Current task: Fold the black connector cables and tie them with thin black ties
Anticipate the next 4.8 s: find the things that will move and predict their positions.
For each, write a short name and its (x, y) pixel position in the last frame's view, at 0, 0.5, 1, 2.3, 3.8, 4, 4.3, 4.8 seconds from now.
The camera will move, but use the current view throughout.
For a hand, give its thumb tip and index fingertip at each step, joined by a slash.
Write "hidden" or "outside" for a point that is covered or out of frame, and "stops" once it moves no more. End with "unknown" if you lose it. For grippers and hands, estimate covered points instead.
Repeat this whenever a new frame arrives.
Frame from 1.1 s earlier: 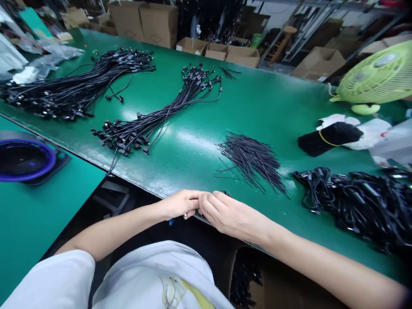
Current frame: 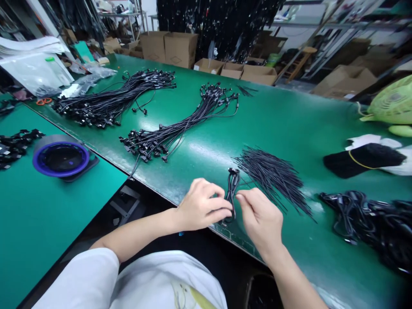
black connector cable: (230, 196) (222, 196) (214, 190) hidden hidden hidden hidden hidden
black connector cable: hidden hidden hidden hidden (220, 113) (200, 166) (211, 181) (196, 163)
thin black tie: (232, 198) (222, 199) (214, 193) hidden hidden hidden hidden hidden
left hand: (231, 214)/(232, 216) (223, 210)/(218, 207) (219, 196)/(218, 190) (163, 131)/(161, 127) (137, 152)/(136, 164) (176, 174)/(180, 171) (187, 187)/(194, 197) (176, 160)/(183, 165)
right hand: (238, 197)/(234, 200) (230, 197)/(229, 201) (220, 199)/(221, 214) (406, 214)/(400, 204) unknown

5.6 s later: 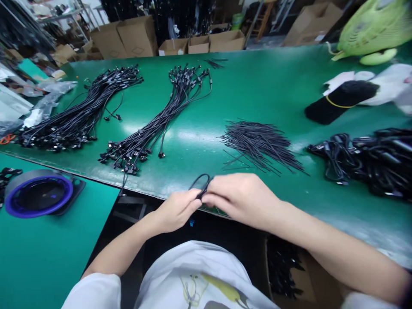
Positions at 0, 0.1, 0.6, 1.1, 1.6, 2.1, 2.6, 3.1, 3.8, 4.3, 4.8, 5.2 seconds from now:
black connector cable: (201, 189) (199, 187) (201, 191) (214, 209) (216, 196) (216, 206) (211, 188) (210, 183) (218, 189) (216, 184) (225, 193) (213, 176)
thin black tie: hidden hidden hidden hidden hidden hidden hidden hidden (270, 159) (210, 188) (213, 187) (216, 186)
left hand: (198, 196)/(204, 199) (195, 192)/(201, 200) (202, 195)/(203, 203) (214, 203)/(217, 221) (212, 200)/(201, 217) (218, 211)/(212, 219) (213, 193)/(210, 203) (213, 187)/(209, 195) (220, 194)/(219, 201) (216, 191)/(222, 190) (219, 205)/(223, 200) (212, 185)/(219, 175)
right hand: (205, 198)/(214, 201) (203, 186)/(208, 179) (217, 173)/(207, 184) (225, 162)/(212, 177) (217, 207)/(202, 199) (225, 207)/(226, 211) (291, 156)/(276, 158) (292, 149)/(289, 151) (281, 157)/(274, 159) (224, 200)/(221, 204) (219, 212)/(215, 204) (214, 185)/(215, 190)

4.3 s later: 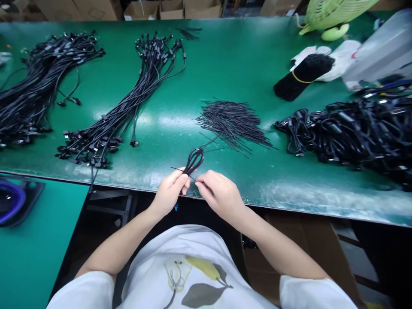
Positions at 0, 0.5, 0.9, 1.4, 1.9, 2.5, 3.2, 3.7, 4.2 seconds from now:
black connector cable: (191, 168) (199, 176) (186, 161) (192, 165) (178, 181) (189, 180) (209, 194) hidden hidden
left hand: (189, 175)/(197, 174) (192, 189)/(198, 183) (185, 170)/(192, 159) (177, 177)/(192, 184) (183, 189)/(190, 179) (191, 177)/(197, 176) (200, 189)/(211, 189) (177, 180)/(182, 171) (102, 128)/(100, 124)
right hand: (198, 184)/(196, 187) (193, 196)/(190, 188) (186, 170)/(188, 174) (195, 169)/(197, 174) (189, 177)/(191, 180) (190, 182)/(193, 191) (203, 205)/(207, 199) unknown

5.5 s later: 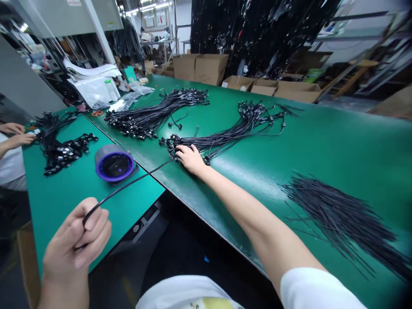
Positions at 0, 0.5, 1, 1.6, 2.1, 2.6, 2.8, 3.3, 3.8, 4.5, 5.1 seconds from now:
black connector cable: (138, 179) (130, 154) (219, 138) (199, 187) (251, 137) (260, 179) (256, 222) (225, 191) (261, 234) (258, 266) (268, 281)
left hand: (82, 223)/(89, 226) (94, 211)/(101, 217) outside/(3, 227) (174, 190)/(178, 202) (168, 177)/(169, 186) (205, 189)/(197, 195) (245, 234)/(246, 238) (187, 180)/(200, 175) (255, 243)/(249, 255) (270, 280)/(262, 279) (262, 257)/(262, 296)
right hand: (182, 159)/(176, 156) (162, 115)/(153, 115) (215, 105)/(213, 117) (237, 217)/(238, 224) unknown

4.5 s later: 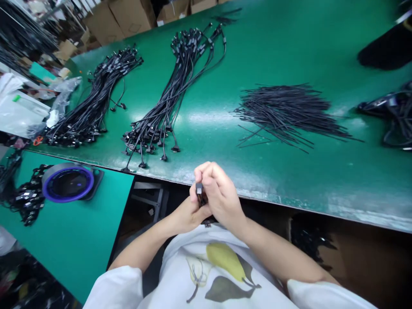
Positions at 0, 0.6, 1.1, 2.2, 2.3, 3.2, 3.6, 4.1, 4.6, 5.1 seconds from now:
black connector cable: (202, 197) (215, 202) (219, 197) (214, 209) (216, 214) (234, 183) (242, 170) (224, 164) (217, 156) (234, 159)
left hand: (217, 200)/(218, 202) (209, 186)/(222, 213) (218, 200)/(217, 214) (223, 209)/(218, 221) (222, 218)/(212, 224) (229, 183)/(222, 193) (237, 174)/(240, 168) (226, 165)/(222, 180) (221, 156)/(218, 171) (233, 162)/(238, 162)
right hand: (204, 171)/(202, 183) (217, 153)/(203, 166) (224, 139)/(213, 162) (220, 210)/(225, 208) (226, 213)/(233, 216) (249, 183)/(246, 184) (255, 170)/(255, 176) (273, 147)/(259, 140) (303, 120)/(298, 119) (265, 142)/(261, 147)

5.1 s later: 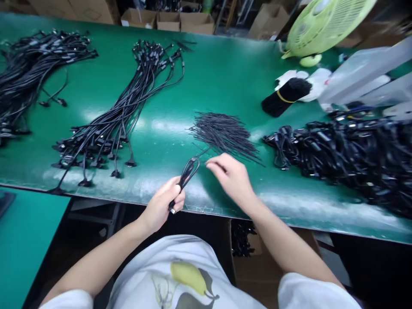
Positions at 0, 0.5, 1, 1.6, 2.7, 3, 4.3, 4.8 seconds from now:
black connector cable: (184, 180) (182, 183) (176, 186) (162, 179) (175, 185) (198, 173) (247, 155) hidden
thin black tie: (203, 164) (186, 179) (165, 196) (166, 183) (191, 175) (198, 173) hidden hidden
left hand: (182, 185)/(188, 183) (176, 191)/(185, 184) (172, 199)/(177, 179) (162, 212)/(180, 206) (179, 186)/(179, 184) (185, 181)/(180, 158) (188, 188)/(190, 164) (89, 162)/(86, 148)
right hand: (209, 164)/(206, 167) (178, 204)/(171, 197) (171, 202)/(174, 197) (169, 180)/(174, 187) (191, 188)/(185, 178) (210, 178)/(210, 170) (237, 157)/(243, 158) unknown

